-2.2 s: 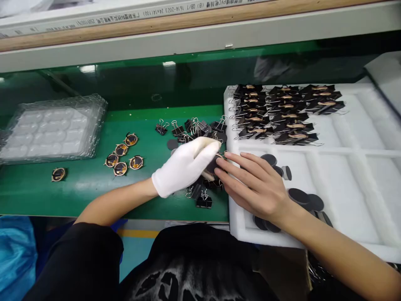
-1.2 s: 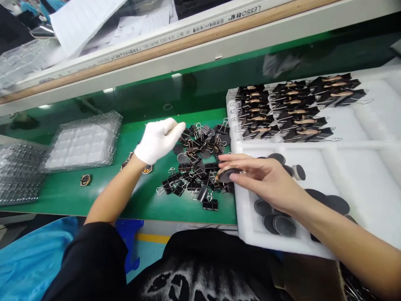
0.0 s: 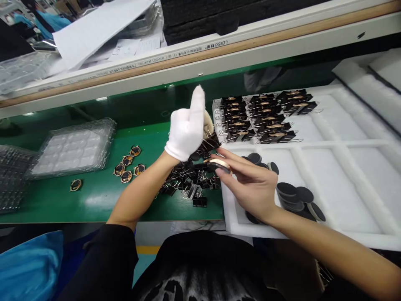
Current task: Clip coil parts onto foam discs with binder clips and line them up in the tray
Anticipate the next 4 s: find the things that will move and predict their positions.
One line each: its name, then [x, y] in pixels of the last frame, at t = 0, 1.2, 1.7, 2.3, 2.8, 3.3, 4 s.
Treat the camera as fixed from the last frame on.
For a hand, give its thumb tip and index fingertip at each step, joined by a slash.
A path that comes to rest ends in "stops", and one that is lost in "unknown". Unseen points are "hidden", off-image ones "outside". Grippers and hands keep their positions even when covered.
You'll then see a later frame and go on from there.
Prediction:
gold ring-shaped coil part: [219, 163] [237, 143] [216, 163] [224, 162] [234, 159] [280, 127] [312, 105]
dark foam disc: [219, 167] [245, 142] [220, 170] [225, 165] [229, 161] hidden hidden
black binder clip: [211, 144] [238, 151] hidden hidden hidden hidden hidden
black binder clip: hidden [174, 141] [215, 153] [218, 147] [229, 155] hidden hidden
left hand: [199, 87]/[211, 134] [174, 127]/[164, 136] [215, 136]/[201, 145] [236, 101]/[213, 139] [238, 109]/[225, 142] unknown
right hand: [218, 171]/[219, 157] [242, 139]/[240, 141] [213, 171]/[211, 166] [219, 166]/[217, 159] [221, 163]/[220, 156] [235, 167]/[224, 175] [312, 109]/[309, 105]

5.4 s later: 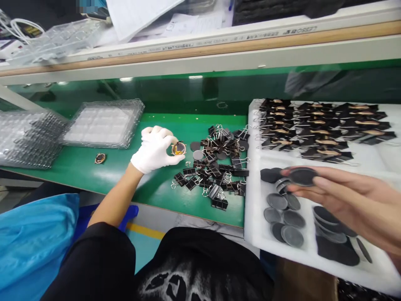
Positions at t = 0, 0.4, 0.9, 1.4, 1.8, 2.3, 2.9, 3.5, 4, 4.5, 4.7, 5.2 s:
gold ring-shaped coil part: [179, 150] [246, 162] [255, 169] [267, 158] [277, 153] [273, 158] [269, 175] [291, 164] [284, 171] [324, 154] [313, 153] [275, 173]
dark foam disc: [302, 176] [271, 166] [265, 168] [268, 160] [278, 154] [273, 160] [270, 178] [291, 168] [285, 174] [330, 155] [318, 155] [277, 176]
black binder clip: hidden hidden hidden hidden hidden [232, 128] [261, 161] [265, 165] [268, 173] [314, 169] [298, 168] hidden
black binder clip: hidden hidden hidden hidden hidden hidden hidden hidden hidden hidden [215, 132] [260, 163]
left hand: [184, 156]/[176, 146] [250, 167]/[239, 151] [258, 172]/[245, 162] [241, 146]/[237, 133] [211, 133]/[205, 132] [225, 123]/[218, 127] [255, 171]/[227, 155] [252, 172]/[227, 164] [258, 182]/[231, 176] [215, 139]/[205, 138] [211, 140]/[203, 141] [256, 147]/[241, 153]
right hand: [299, 177]/[282, 173] [274, 173]/[274, 162] [249, 170]/[252, 163] [273, 160]/[263, 162] [283, 150]/[273, 158] [272, 156]/[265, 161] [260, 175]/[255, 173] [284, 165]/[280, 164] [278, 174]/[273, 169] [318, 147]/[313, 159] [311, 151]/[307, 158] [263, 177]/[262, 173]

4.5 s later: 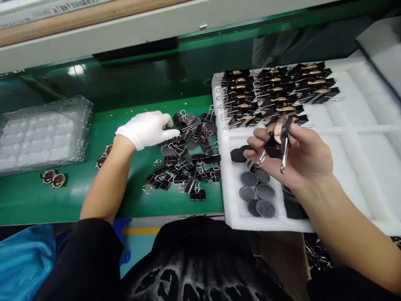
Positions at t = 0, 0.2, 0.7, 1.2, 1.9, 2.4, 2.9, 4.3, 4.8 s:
gold ring-shaped coil part: [280, 130] [271, 130] [237, 161] [235, 169] [246, 162] [246, 163] [242, 157] hidden hidden
gold ring-shaped coil part: [112, 169] [112, 169] [112, 169] [112, 169] [112, 169] [112, 169] [112, 169] [112, 169] [125, 165]
dark foam disc: [286, 129] [275, 130] [239, 164] [237, 174] [249, 165] hidden hidden hidden hidden
black binder clip: [273, 146] [260, 148] hidden hidden hidden hidden [257, 162] hidden hidden
black binder clip: hidden [179, 123] [223, 151] [214, 165] [218, 165] [222, 162] [226, 158] hidden hidden
left hand: [180, 131]/[171, 131] [175, 132]/[168, 135] [214, 135]/[202, 145] [222, 175]/[187, 170] [219, 178]/[188, 175] [223, 173]/[199, 173] [229, 163]/[207, 168] [120, 175]/[102, 160] [133, 174]/[122, 158]
right hand: [274, 123]/[272, 136] [268, 127]/[266, 135] [226, 168]/[224, 164] [226, 177]/[226, 176] [244, 172]/[239, 166] [243, 164]/[239, 166] [241, 175]/[234, 142] unknown

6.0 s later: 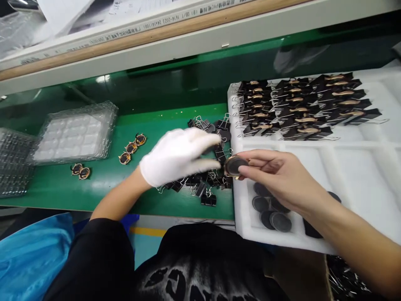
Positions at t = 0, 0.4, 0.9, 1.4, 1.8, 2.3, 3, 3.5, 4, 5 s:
gold ring-shaped coil part: [235, 166] [241, 156] [240, 177] [236, 181] [244, 182] [249, 151] [261, 142] [232, 177] [237, 180] [242, 174]
dark foam disc: [237, 166] [243, 156] [243, 181] [245, 184] [247, 186] [252, 153] [265, 145] [234, 180] [240, 181] [240, 175]
black binder clip: hidden [195, 150] [235, 163] [231, 168] [231, 170] [236, 160] [263, 159] hidden hidden hidden
black binder clip: hidden hidden [186, 139] [186, 139] [186, 139] [186, 139] [187, 139] [222, 165] [224, 166] [231, 174]
left hand: [217, 164]/[212, 146] [196, 146]/[181, 153] [223, 181]/[195, 172] [229, 187]/[207, 179] [229, 185]/[202, 179] [232, 173]/[208, 181] [188, 139]/[178, 140] [220, 150]/[201, 168] [222, 174]/[197, 175] [228, 175]/[212, 183]
right hand: [235, 169]/[232, 160] [241, 155]/[238, 151] [238, 181]/[233, 173] [237, 183]/[230, 181] [245, 183]/[240, 178] [247, 153]/[246, 152] [264, 140]/[262, 141] [232, 178]/[228, 173] [237, 177]/[232, 174] [241, 178]/[247, 179]

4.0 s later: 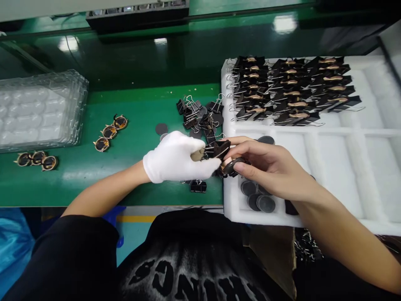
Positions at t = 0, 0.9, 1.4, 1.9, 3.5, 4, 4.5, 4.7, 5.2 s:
gold ring-shaped coil part: [232, 166] [236, 159] [236, 152] [224, 151] hidden hidden hidden hidden hidden
gold ring-shaped coil part: [101, 144] [101, 144] [101, 144] [101, 144] hidden [103, 146] [174, 143] [213, 150] [229, 145]
dark foam disc: [235, 167] [234, 160] [234, 157] hidden hidden hidden hidden hidden hidden
black binder clip: hidden hidden [252, 158] [239, 157] hidden hidden hidden hidden hidden
black binder clip: [219, 150] [227, 159] [223, 146] [209, 151] hidden hidden hidden hidden hidden
left hand: [215, 159]/[188, 162] [222, 161]/[204, 170] [222, 151]/[210, 151] [226, 154]/[217, 154] [109, 128]/[115, 121] [112, 151]/[100, 139] [176, 154]/[171, 119] [217, 163]/[224, 118] [213, 150]/[216, 119]
right hand: [232, 163]/[226, 160] [235, 164]/[241, 165] [238, 172]/[231, 131] [233, 155]/[224, 149] [345, 144]/[340, 137] unknown

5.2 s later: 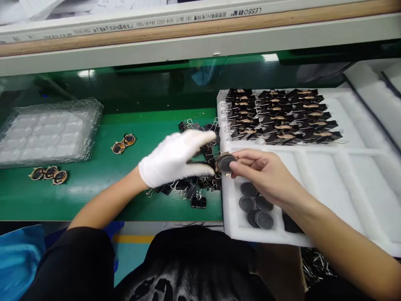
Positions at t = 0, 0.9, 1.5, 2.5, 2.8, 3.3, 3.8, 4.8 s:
gold ring-shaped coil part: [225, 163] [233, 159] [234, 181] [244, 208] [238, 213] [258, 149] [249, 154] [245, 157]
dark foam disc: [227, 163] [233, 164] [239, 180] [249, 207] [242, 213] [259, 151] [249, 157] [245, 158]
black binder clip: hidden [217, 143] [223, 180] [231, 209] [227, 217] [232, 160] [236, 160] [248, 168]
left hand: [211, 167]/[213, 141] [215, 151]/[197, 158] [218, 204]/[212, 166] [219, 225]/[206, 183] [219, 206]/[198, 192] [222, 172]/[197, 171] [225, 172]/[203, 175] [197, 132]/[188, 139]
right hand: [227, 164]/[225, 162] [234, 159]/[227, 157] [241, 179]/[231, 180] [245, 200]/[239, 208] [241, 205]/[234, 212] [259, 150]/[259, 148] [246, 154]/[245, 153] [247, 154]/[240, 155]

